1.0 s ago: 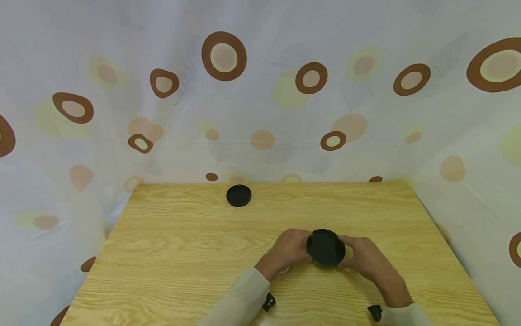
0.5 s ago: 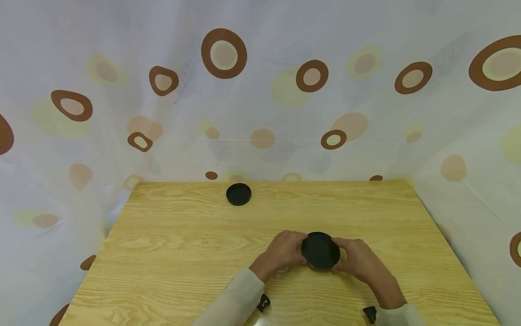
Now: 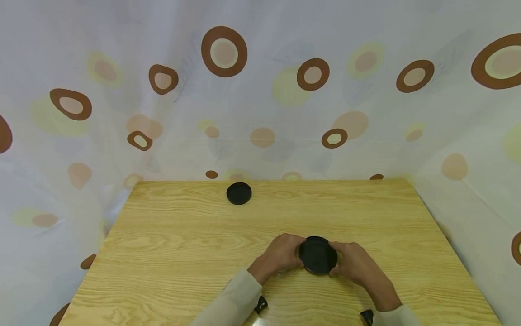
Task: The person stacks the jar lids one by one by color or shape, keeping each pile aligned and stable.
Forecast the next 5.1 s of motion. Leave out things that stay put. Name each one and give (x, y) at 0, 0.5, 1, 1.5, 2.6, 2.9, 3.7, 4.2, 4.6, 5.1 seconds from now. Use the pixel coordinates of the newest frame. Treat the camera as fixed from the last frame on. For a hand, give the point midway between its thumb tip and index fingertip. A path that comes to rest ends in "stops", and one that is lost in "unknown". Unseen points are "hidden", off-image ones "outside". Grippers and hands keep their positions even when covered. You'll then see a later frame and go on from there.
larger black jar lid: (317, 255) (316, 257) (316, 257) (326, 249) stops
left hand: (309, 251) (308, 254) (305, 249) (295, 239) (267, 216) (257, 211) (243, 201) (240, 197) stops
right hand: (331, 256) (329, 258) (330, 254) (313, 241) (281, 217) (274, 213) (257, 201) (256, 197) stops

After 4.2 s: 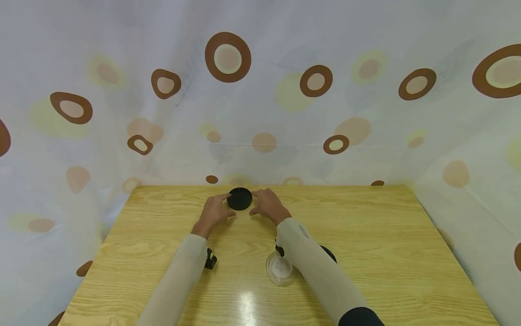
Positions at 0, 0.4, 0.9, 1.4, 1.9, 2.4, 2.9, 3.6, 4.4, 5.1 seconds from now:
smaller black jar lid: (239, 199) (239, 199) (239, 199) (240, 199) (241, 200) (242, 200) (243, 200) (246, 203) (255, 209) (265, 214)
left hand: (241, 202) (238, 199) (241, 200) (241, 201) (241, 200) (242, 201) (243, 201) (245, 204) (253, 210) (263, 215)
right hand: (256, 202) (255, 200) (254, 202) (256, 201) (256, 200) (257, 199) (257, 200) (261, 203) (270, 208) (280, 213)

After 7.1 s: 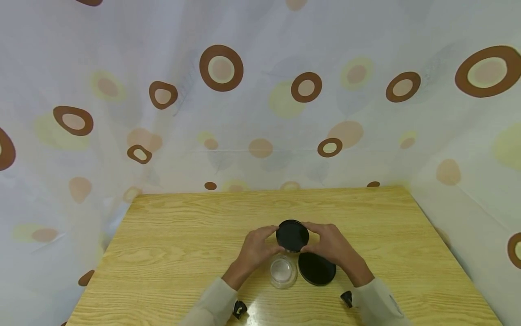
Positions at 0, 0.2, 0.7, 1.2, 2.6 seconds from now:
smaller black jar lid: (292, 235) (296, 238) (305, 244) (311, 251) (316, 264)
left hand: (287, 235) (291, 237) (299, 242) (304, 248) (312, 261)
right hand: (305, 233) (308, 236) (316, 242) (322, 249) (330, 263)

